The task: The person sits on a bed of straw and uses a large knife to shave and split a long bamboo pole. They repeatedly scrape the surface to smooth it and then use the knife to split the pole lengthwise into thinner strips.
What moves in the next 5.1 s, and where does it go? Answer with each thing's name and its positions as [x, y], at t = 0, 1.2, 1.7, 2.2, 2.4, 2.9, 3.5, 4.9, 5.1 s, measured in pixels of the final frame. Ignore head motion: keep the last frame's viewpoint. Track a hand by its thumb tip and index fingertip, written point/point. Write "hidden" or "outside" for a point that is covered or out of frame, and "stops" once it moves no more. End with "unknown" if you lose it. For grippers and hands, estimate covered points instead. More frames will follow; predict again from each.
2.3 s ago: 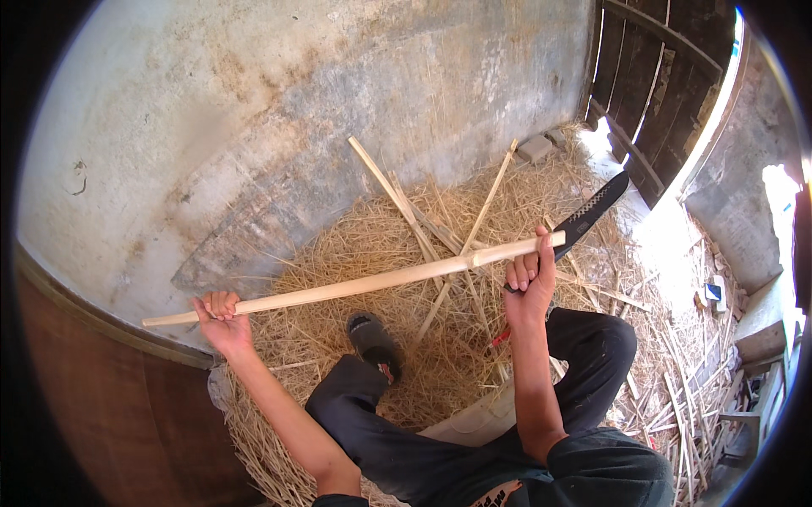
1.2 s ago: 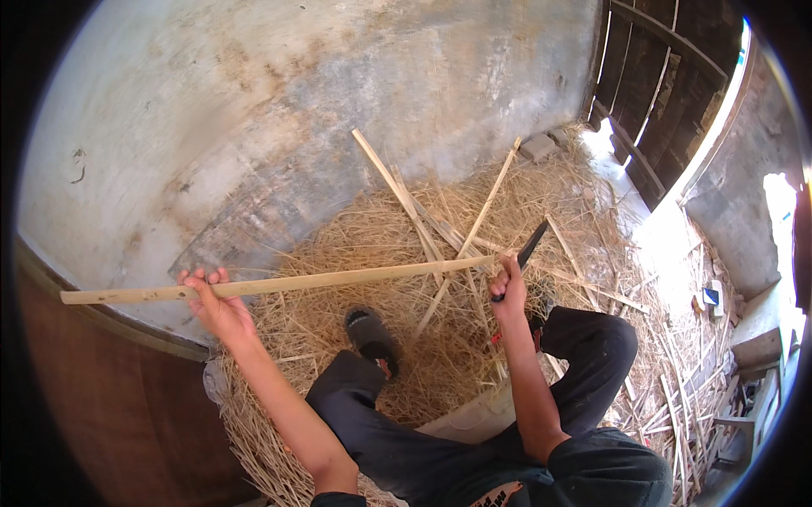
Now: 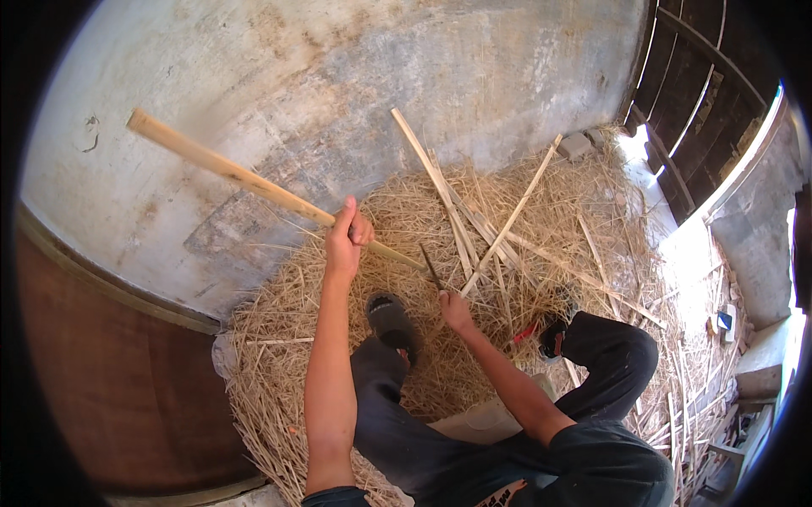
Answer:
long bamboo strip: [298, 205] [288, 227] [287, 224] [314, 217] [296, 205] [416, 58] [465, 243] [398, 203] [429, 203]
large black knife: [433, 271] [449, 261] [442, 265] [466, 285] [478, 277] [570, 214] [581, 196] [458, 255] [485, 276]
left hand: [340, 199]/[348, 240] [327, 208]/[338, 243] [332, 205]/[342, 240] [394, 246]/[388, 240] [385, 232]/[390, 237] [391, 148]/[375, 157] [444, 274]/[416, 266] [403, 146]/[355, 120] [429, 138]/[422, 118]
right hand: [442, 287]/[445, 298] [443, 287]/[438, 304] [442, 288]/[439, 304] [471, 311]/[465, 327] [482, 305]/[474, 320] [565, 258]/[543, 271] [562, 257]/[553, 264] [456, 291]/[455, 289] [479, 288]/[472, 287]

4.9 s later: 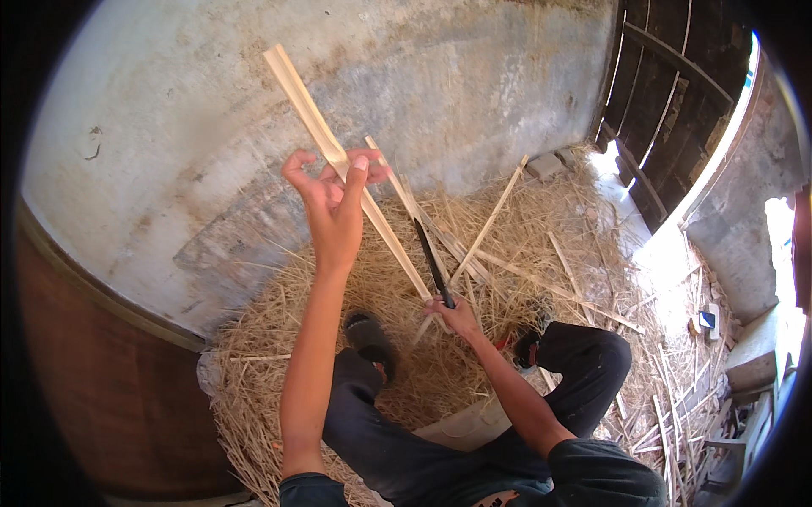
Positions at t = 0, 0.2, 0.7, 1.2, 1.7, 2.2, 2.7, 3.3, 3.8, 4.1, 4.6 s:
long bamboo strip: [374, 215] [395, 210] [410, 196] [406, 194] [408, 190] [404, 191] [407, 196] [404, 200] [407, 200] [407, 203] [403, 207]
large black knife: [434, 267] [460, 288] [462, 304] [473, 260] [425, 175] [433, 227] [452, 304] [454, 298] [465, 284] [465, 267] [477, 279]
left hand: [372, 160]/[334, 139] [394, 154]/[390, 138] [380, 42]/[406, 45] [363, 35]/[362, 72] [376, 41]/[396, 25] [368, 45]/[397, 35] [375, 44]/[403, 30] [355, 51]/[382, 35] [364, 52]/[391, 46] [367, 55]/[395, 48] [360, 59]/[391, 50]
right hand: [432, 301]/[432, 300] [454, 299]/[449, 299] [467, 331]/[460, 348] [479, 298]/[463, 318] [447, 237]/[432, 264] [457, 264]/[447, 288] [458, 320]/[454, 337] [456, 322]/[448, 335] [467, 315]/[459, 332] [468, 307]/[462, 323] [478, 316]/[468, 331]

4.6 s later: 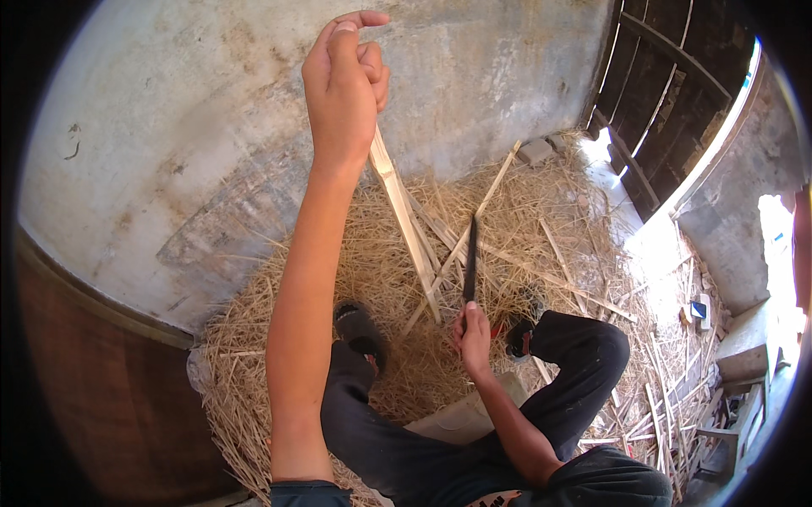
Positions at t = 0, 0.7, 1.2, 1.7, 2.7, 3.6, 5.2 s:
long bamboo strip: [397, 196] [397, 196] [398, 198] [404, 205] [389, 204] [389, 205] [370, 209]
large black knife: [471, 269] [445, 301] [445, 307] [446, 318] [445, 317] [441, 300] [439, 318]
left hand: [351, 31]/[386, 23] [355, 31]/[387, 26] [358, 35]/[389, 30] [368, 34]/[403, 33] [338, 42]/[371, 35] [338, 45]/[362, 49] [318, 61]/[337, 59]
right hand: [473, 306]/[462, 322] [455, 321]/[446, 336] [456, 323]/[450, 331] [448, 330]/[450, 344] [450, 335]/[449, 351] [458, 315]/[449, 332] [449, 341]/[445, 362]

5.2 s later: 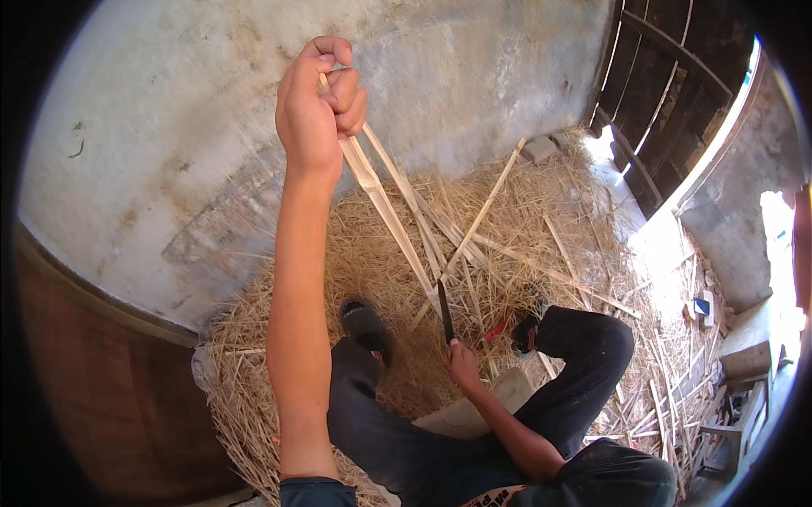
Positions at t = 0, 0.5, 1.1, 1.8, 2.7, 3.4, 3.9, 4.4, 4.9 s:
long bamboo strip: [381, 203] [380, 200] [377, 205] [377, 209] [376, 208] [394, 196] [402, 199] [392, 202] [389, 204]
large black knife: [445, 314] [446, 317] [447, 310] [490, 270] [466, 288] [471, 292] [469, 288] [458, 274] [445, 298]
left hand: [330, 60]/[348, 58] [329, 54]/[350, 52] [334, 66]/[334, 84] [328, 74]/[318, 95] [318, 64]/[329, 73] [331, 39]/[372, 39] [367, 45]/[380, 56] [343, 51]/[361, 62] [340, 51]/[360, 65]
right hand: [455, 337]/[451, 358] [443, 343]/[446, 352] [456, 332]/[451, 352] [490, 313]/[472, 331] [472, 320]/[458, 340] [471, 326]/[463, 339] [479, 314]/[463, 329] [466, 308]/[458, 329] [456, 329]/[450, 345]

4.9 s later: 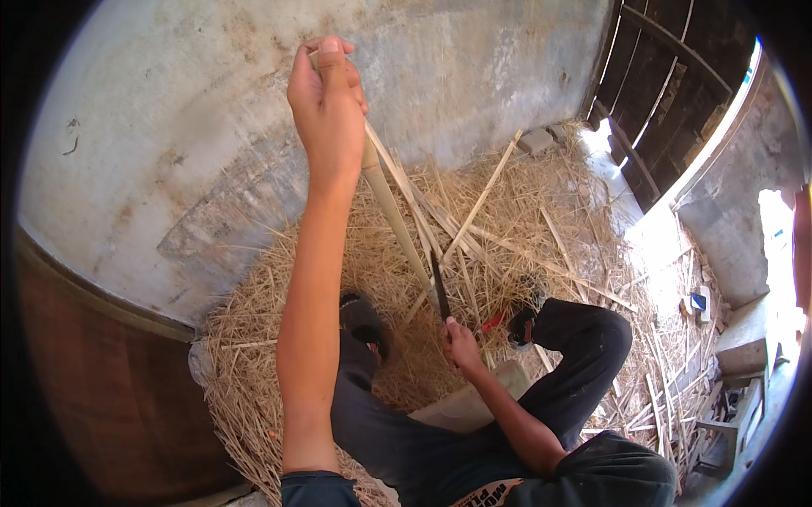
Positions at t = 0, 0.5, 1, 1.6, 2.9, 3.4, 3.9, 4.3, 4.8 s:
long bamboo strip: [383, 194] [380, 195] [378, 198] [360, 200] [362, 201] [360, 205] [369, 200] [373, 200] [361, 201]
large black knife: [440, 290] [448, 309] [440, 296] [442, 282] [494, 257] [495, 246] [431, 302] [417, 269] [454, 308]
left hand: [334, 39]/[354, 53] [324, 44]/[344, 56] [320, 47]/[339, 58] [284, 57]/[311, 72] [282, 59]/[299, 89] [281, 62]/[298, 94] [302, 51]/[323, 87] [306, 54]/[330, 90] [282, 59]/[304, 94]
right hand: [451, 321]/[446, 338] [454, 329]/[453, 344] [445, 313]/[440, 331] [454, 309]/[446, 330] [476, 299]/[459, 319] [485, 295]/[464, 314] [437, 314]/[437, 338] [430, 303]/[427, 321] [457, 332]/[453, 347]

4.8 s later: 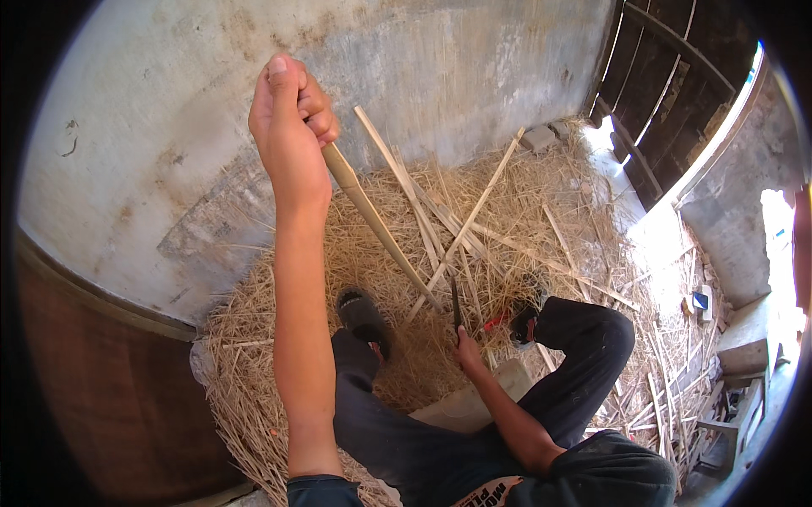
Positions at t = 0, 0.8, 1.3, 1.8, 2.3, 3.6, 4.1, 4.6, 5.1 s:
long bamboo strip: [360, 203] [360, 207] [356, 207] [352, 210] [356, 209] [355, 223] [360, 224] [377, 207] [387, 202]
large black knife: [455, 307] [448, 282] [443, 264] [437, 297] [451, 310] [465, 269] [483, 266] [459, 245] [435, 281]
left hand: [278, 58]/[301, 94] [288, 58]/[306, 86] [281, 65]/[297, 79] [273, 69]/[297, 84] [274, 70]/[299, 93] [271, 84]/[263, 146] [277, 86]/[265, 146] [315, 51]/[310, 111] [341, 43]/[338, 101]
right hand: [459, 331]/[454, 346] [463, 308]/[451, 330] [459, 296]/[448, 320] [451, 316]/[444, 335] [456, 332]/[452, 339] [469, 309]/[454, 329] [476, 314]/[461, 331] [472, 289]/[461, 313] [449, 311]/[445, 335]

